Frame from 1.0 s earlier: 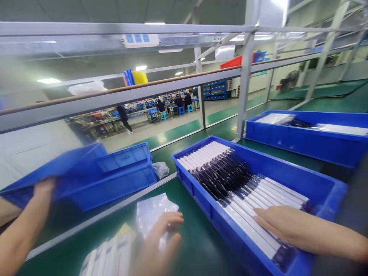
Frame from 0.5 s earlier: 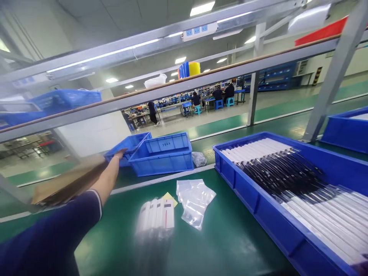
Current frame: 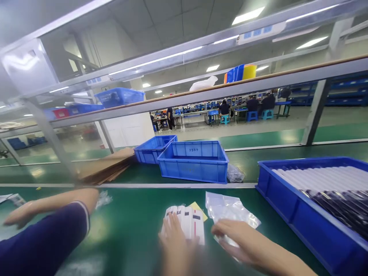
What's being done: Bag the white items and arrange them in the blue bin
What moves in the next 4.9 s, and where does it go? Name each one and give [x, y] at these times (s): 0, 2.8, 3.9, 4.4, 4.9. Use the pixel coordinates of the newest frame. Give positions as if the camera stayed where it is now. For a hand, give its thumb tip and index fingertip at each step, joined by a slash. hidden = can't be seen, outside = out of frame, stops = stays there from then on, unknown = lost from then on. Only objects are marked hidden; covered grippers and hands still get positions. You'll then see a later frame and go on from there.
stack of bagged white items: [184, 225] [209, 251] [201, 247] [208, 252] [216, 257]
left hand: [191, 237]/[174, 216] [212, 271]/[209, 236] [209, 253]/[207, 238] unknown
right hand: [222, 243]/[217, 243] [259, 263]/[246, 262] outside outside outside

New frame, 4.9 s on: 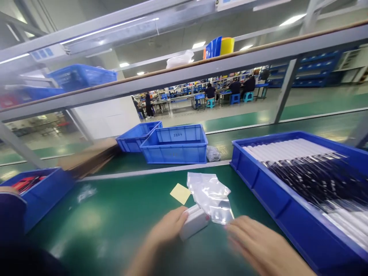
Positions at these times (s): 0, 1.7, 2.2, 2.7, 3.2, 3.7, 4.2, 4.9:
stack of bagged white items: [194, 222] [278, 156] hidden hidden hidden hidden hidden hidden
left hand: [189, 212]/[192, 219] [276, 161]/[274, 158] outside outside outside outside [265, 148]/[263, 155] [286, 154]/[283, 155]
right hand: [241, 234]/[229, 229] outside outside outside [346, 153]/[349, 146] [344, 161]/[348, 156] stops

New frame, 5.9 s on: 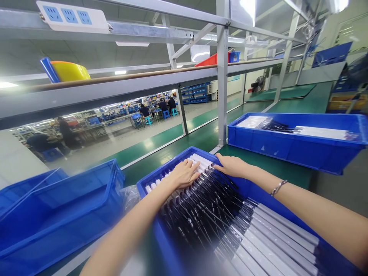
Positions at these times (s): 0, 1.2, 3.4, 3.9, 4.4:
blue bin filled with bagged white items: [230, 220] [232, 232] [292, 164] [231, 141] hidden
left hand: [200, 174]/[198, 163] outside unknown
right hand: [215, 167]/[217, 162] [215, 167]/[216, 161] [354, 198]/[345, 189] unknown

